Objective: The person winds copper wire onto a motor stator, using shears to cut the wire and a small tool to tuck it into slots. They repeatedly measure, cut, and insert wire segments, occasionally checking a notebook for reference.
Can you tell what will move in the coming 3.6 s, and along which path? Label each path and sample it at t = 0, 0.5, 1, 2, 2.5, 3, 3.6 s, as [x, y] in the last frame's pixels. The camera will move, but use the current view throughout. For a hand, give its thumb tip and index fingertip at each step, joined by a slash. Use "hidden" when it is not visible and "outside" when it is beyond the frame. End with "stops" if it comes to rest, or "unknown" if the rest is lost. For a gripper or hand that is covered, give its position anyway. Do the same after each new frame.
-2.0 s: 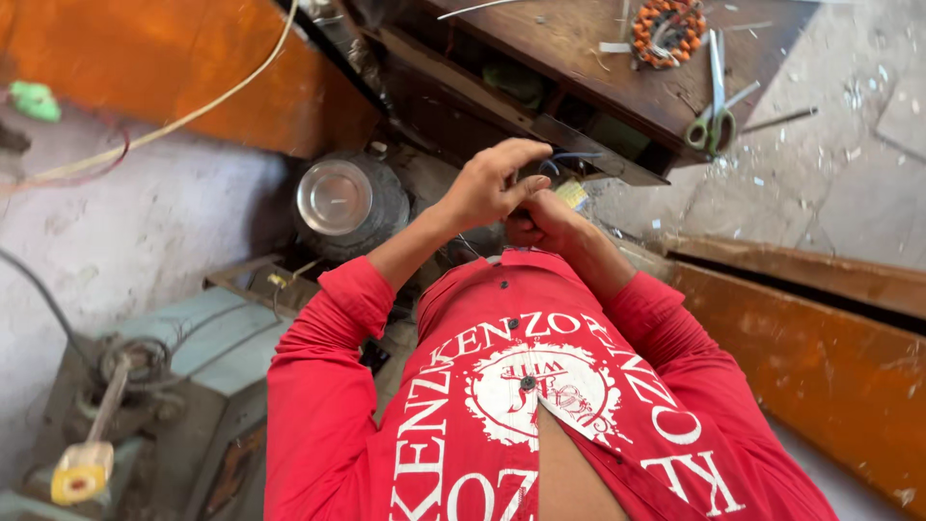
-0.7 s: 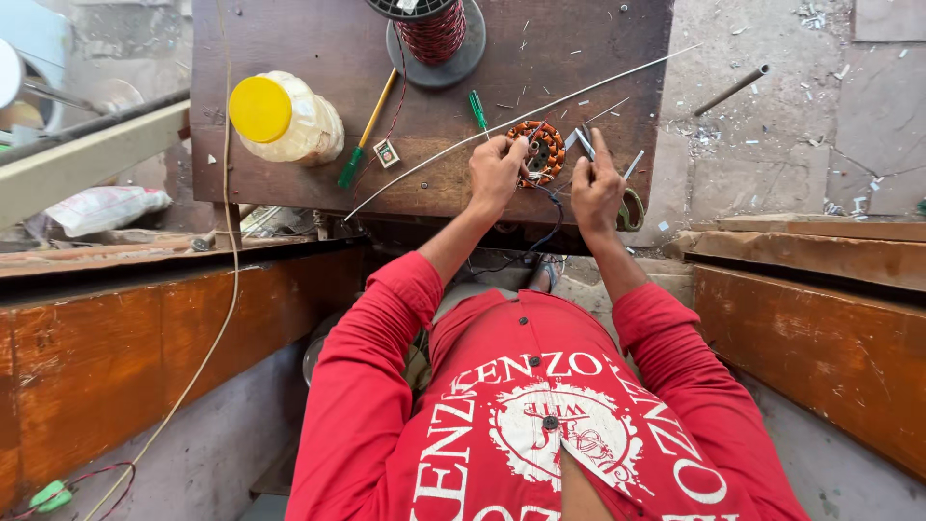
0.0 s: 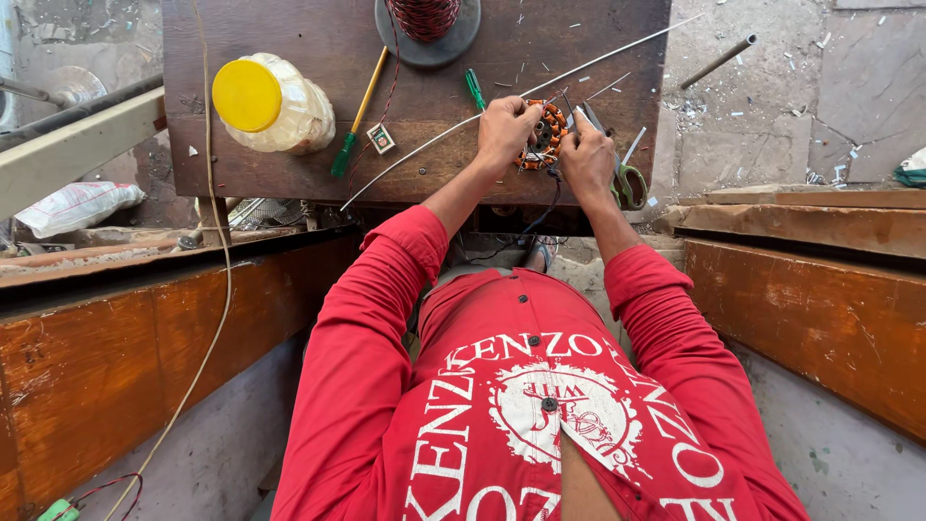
blue test lead wire: [554, 195] [547, 190] [550, 189] [550, 194] [551, 194] [554, 201] [399, 244]
left hand: [540, 104]/[536, 122] [527, 94]/[526, 113] [518, 101]/[518, 121] [519, 143]/[517, 157] [511, 142]/[510, 156] [513, 147]/[513, 161] [324, 220]/[344, 233]
right hand: [574, 133]/[582, 110] [571, 131]/[581, 107] [576, 136]/[583, 114] [567, 134]/[573, 110] [573, 134]/[580, 108] [575, 139]/[584, 115] [431, 169]/[431, 152]

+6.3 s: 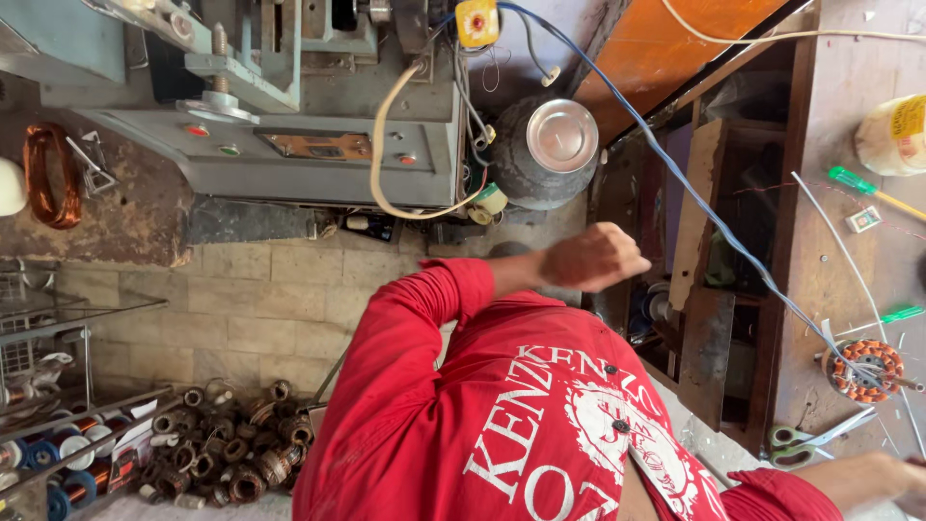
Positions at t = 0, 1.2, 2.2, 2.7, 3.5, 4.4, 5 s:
long white insulation strip: [854, 268] [854, 268] [854, 268] outside outside [721, 362] hidden
left hand: [625, 262]/[634, 259] [496, 71]/[465, 26] [775, 290]/[797, 261] [790, 305]/[799, 295] [899, 375]/[881, 373] [757, 349]/[754, 345] [742, 347]/[756, 347]

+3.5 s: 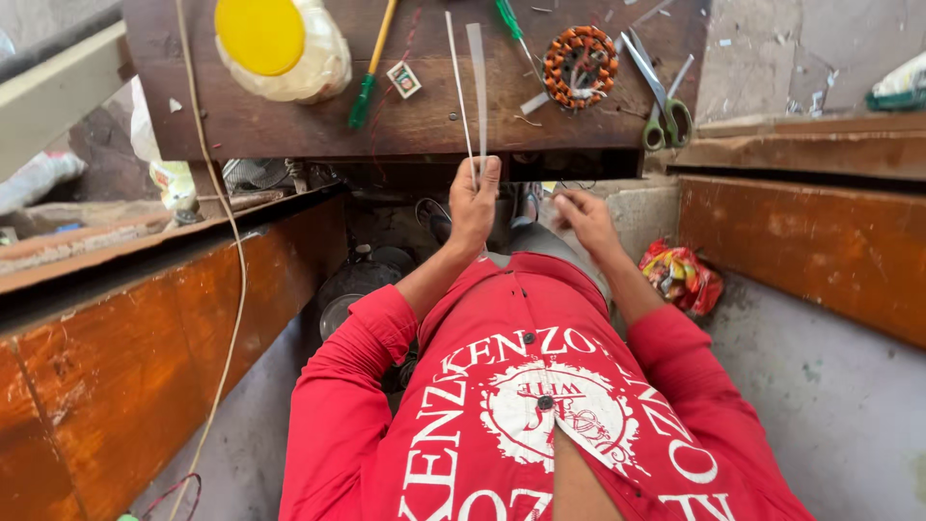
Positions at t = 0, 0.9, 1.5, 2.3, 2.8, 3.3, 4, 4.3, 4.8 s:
long white insulation strip: [475, 109] [515, 222] hidden hidden hidden hidden hidden hidden hidden
small green screwdriver: [512, 25] [512, 25] [512, 25] [481, 174] hidden hidden hidden hidden hidden
left hand: [496, 162]/[500, 164] [519, 158]/[518, 155] [502, 198]/[507, 181] [403, 220]/[395, 209] [430, 114]/[422, 111] [446, 139]/[451, 137] [392, 218]/[393, 214] [396, 203]/[397, 201] [408, 196]/[410, 196]
right hand: [556, 205]/[554, 199] [604, 228]/[603, 210] [577, 145]/[578, 137] [497, 181]/[487, 162] [465, 121]/[466, 79] [457, 0]/[449, 19] outside outside outside

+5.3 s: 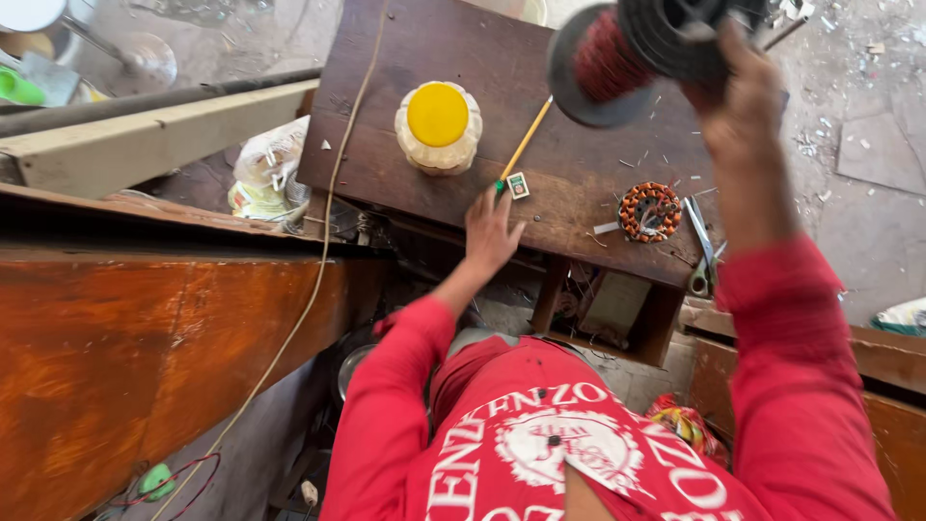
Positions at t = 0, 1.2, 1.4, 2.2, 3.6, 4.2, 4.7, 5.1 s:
spool of red and black wire: [637, 51] outside outside outside outside outside outside outside
matchbox: [517, 185] [593, 260] [610, 309] hidden hidden hidden hidden hidden
wooden drawer: [608, 311] [608, 311] [608, 311] [632, 324] hidden hidden hidden hidden
left hand: [520, 223]/[507, 190] [593, 265]/[587, 257] [621, 314]/[601, 306] [589, 334]/[594, 317] outside outside outside outside
right hand: [732, 24]/[716, 18] outside unknown

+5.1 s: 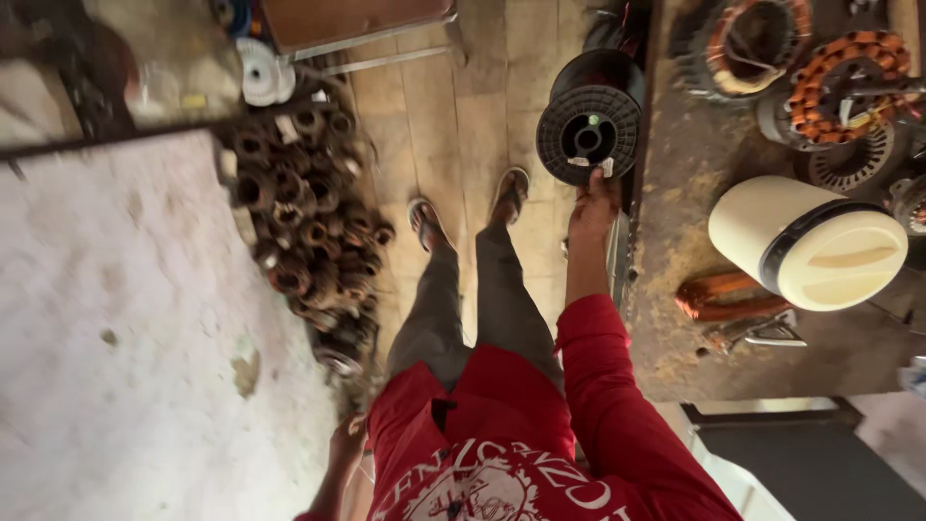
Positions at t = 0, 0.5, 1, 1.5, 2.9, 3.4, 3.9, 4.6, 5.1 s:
wooden-top metal stool: [335, 445] [335, 445] [335, 445] outside hidden hidden hidden hidden hidden
left hand: [374, 406]/[371, 399] [457, 337]/[446, 333] [814, 226]/[798, 214] outside outside outside outside outside outside
right hand: [604, 169]/[605, 162] [895, 210]/[888, 202] outside outside outside outside outside outside outside

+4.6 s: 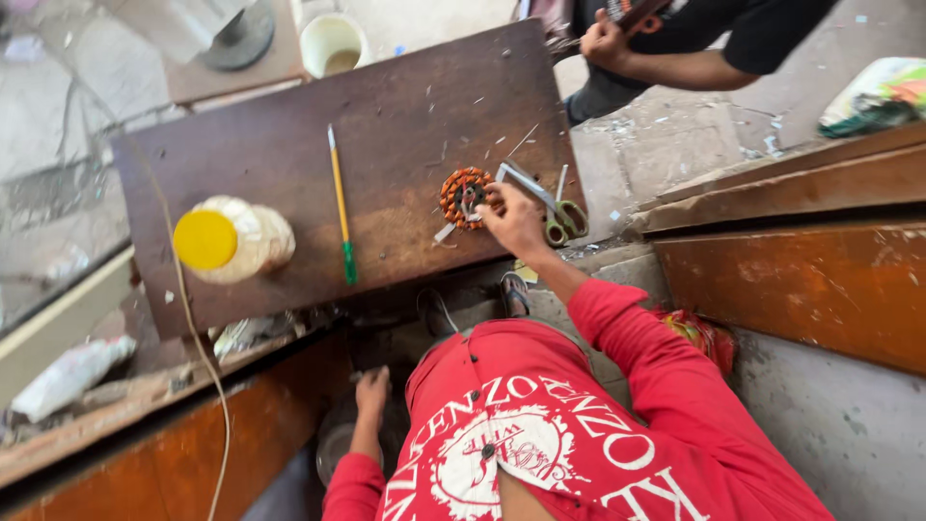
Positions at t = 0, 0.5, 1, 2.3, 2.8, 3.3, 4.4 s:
copper-wound motor stator: [467, 198] [481, 184] [484, 184] [423, 153] stops
short white paper strip: [444, 232] [444, 232] [444, 232] [444, 232] [473, 229] [488, 217] [471, 222]
short white paper strip: [501, 174] [501, 174] [501, 174] [501, 174] [501, 174] [529, 184] [509, 191]
left hand: [386, 356]/[386, 357] [381, 346]/[381, 348] [389, 345]/[387, 349] [381, 425]/[380, 428] [469, 249]/[455, 255] [463, 240]/[462, 246] [449, 244]/[450, 247]
right hand: [478, 206]/[486, 190] [476, 184]/[486, 174] [470, 180]/[483, 174] [475, 185]/[486, 157] [492, 241]/[510, 186] [517, 204]/[529, 180] [505, 186]/[512, 172]

